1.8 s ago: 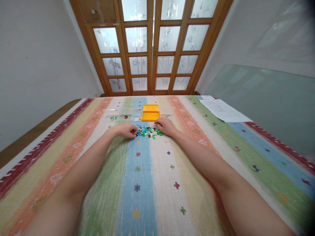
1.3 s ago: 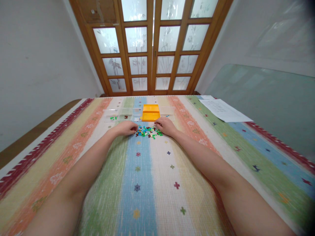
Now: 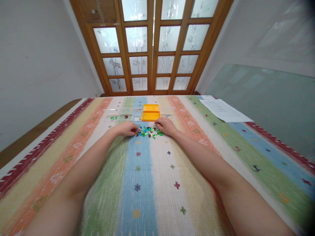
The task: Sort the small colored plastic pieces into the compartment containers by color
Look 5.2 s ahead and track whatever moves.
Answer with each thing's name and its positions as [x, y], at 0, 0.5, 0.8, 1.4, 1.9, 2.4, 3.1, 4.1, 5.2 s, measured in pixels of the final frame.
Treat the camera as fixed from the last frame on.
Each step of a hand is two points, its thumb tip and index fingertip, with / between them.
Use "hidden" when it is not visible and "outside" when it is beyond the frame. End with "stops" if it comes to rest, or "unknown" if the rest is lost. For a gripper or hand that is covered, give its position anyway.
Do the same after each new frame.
small white plastic piece: [136, 132] [137, 125] [134, 119] hidden hidden hidden hidden hidden hidden
small blue plastic piece: hidden hidden hidden hidden hidden [146, 119] [158, 114] [157, 116] hidden
left hand: [134, 134]/[135, 135] [135, 129]/[136, 129] [134, 121]/[134, 120] [130, 117]/[131, 115] [131, 119]/[133, 118] [133, 121]/[135, 121] [139, 131]/[138, 132] [136, 132]/[137, 131] [135, 118]/[136, 116]
right hand: [157, 124]/[155, 125] [157, 124]/[154, 125] [157, 124]/[154, 125] [145, 128]/[142, 129] [136, 131]/[136, 130] [147, 119]/[146, 119] [159, 116]/[156, 114] [159, 117]/[155, 117] [156, 119]/[153, 119]

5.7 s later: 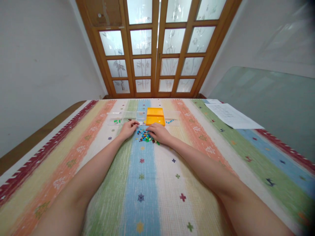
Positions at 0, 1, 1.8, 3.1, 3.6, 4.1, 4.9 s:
small blue plastic piece: hidden [157, 120] [164, 117] hidden hidden hidden hidden
left hand: [137, 125]/[140, 125] [140, 129]/[142, 130] [140, 130]/[142, 130] [148, 141]/[149, 139] [148, 138]/[149, 139] [148, 139]/[149, 139] [140, 126]/[141, 126]
right hand: [149, 132]/[146, 131] [159, 122]/[157, 122] [166, 120]/[163, 119] [156, 127]/[154, 128] stops

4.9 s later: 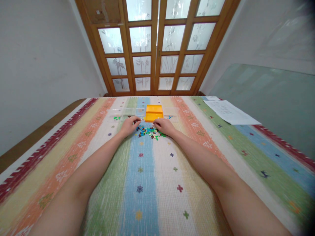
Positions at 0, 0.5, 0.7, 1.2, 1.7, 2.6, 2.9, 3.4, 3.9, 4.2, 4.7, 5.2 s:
small green plastic piece: [139, 122] [115, 115] [115, 115] hidden hidden hidden hidden hidden hidden hidden hidden hidden
left hand: [139, 122]/[141, 122] [115, 114]/[115, 113] [114, 115]/[114, 114] [116, 116]/[117, 113] [127, 118]/[130, 117] [130, 120]/[132, 119] [131, 120]/[133, 120] [130, 120]/[132, 119] [130, 120]/[132, 119] [116, 116]/[115, 114] [115, 117]/[115, 116] [124, 118]/[125, 116]
right hand: [155, 124]/[153, 125] [155, 124]/[153, 125] [155, 124]/[153, 125] [150, 127]/[148, 127] [139, 141]/[134, 138] [144, 120]/[140, 118] [160, 116]/[158, 116] [166, 121]/[165, 120] stops

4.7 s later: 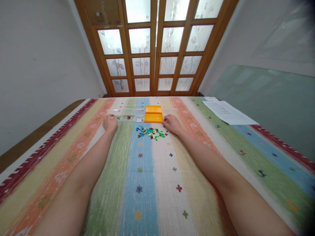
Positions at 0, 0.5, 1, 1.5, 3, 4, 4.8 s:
left hand: [115, 117]/[114, 117] [124, 118]/[125, 117] [136, 129]/[138, 129] [138, 127]/[138, 126] [141, 126]/[142, 127] [145, 133]/[144, 133] [144, 132]/[145, 133]
right hand: [164, 122]/[164, 122] [164, 121]/[165, 121] [162, 122]/[161, 123] [157, 125]/[158, 126] [167, 116]/[167, 118] [169, 117]/[170, 119] [166, 118]/[167, 120]

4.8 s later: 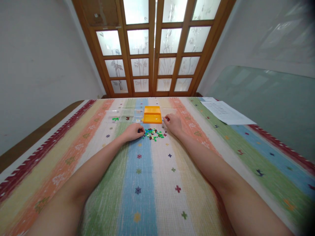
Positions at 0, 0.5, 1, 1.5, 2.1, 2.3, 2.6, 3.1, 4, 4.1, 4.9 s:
small pale yellow plastic piece: [144, 132] [143, 129] [136, 120] hidden hidden hidden hidden hidden hidden hidden hidden
left hand: [143, 133]/[144, 134] [142, 129]/[142, 130] [136, 121]/[136, 120] [137, 124]/[139, 123] [140, 129]/[141, 129] [140, 129]/[140, 129] [140, 127]/[140, 129] [136, 122]/[136, 121] [134, 121]/[134, 119] [134, 121]/[135, 119] [136, 124]/[140, 122]

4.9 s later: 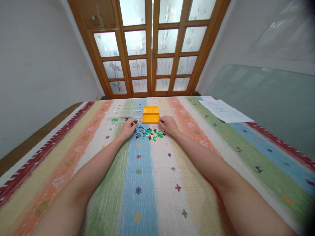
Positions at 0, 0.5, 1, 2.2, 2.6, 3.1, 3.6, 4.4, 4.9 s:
small dark red plastic piece: hidden hidden [141, 129] [136, 124] [124, 118] hidden hidden hidden hidden
left hand: [136, 125]/[139, 122] [140, 129]/[145, 129] [141, 130]/[143, 130] [135, 124]/[137, 124] [124, 119]/[125, 118] [127, 120]/[129, 119] [135, 138]/[137, 138] [136, 138]/[138, 138] [138, 139]/[139, 139]

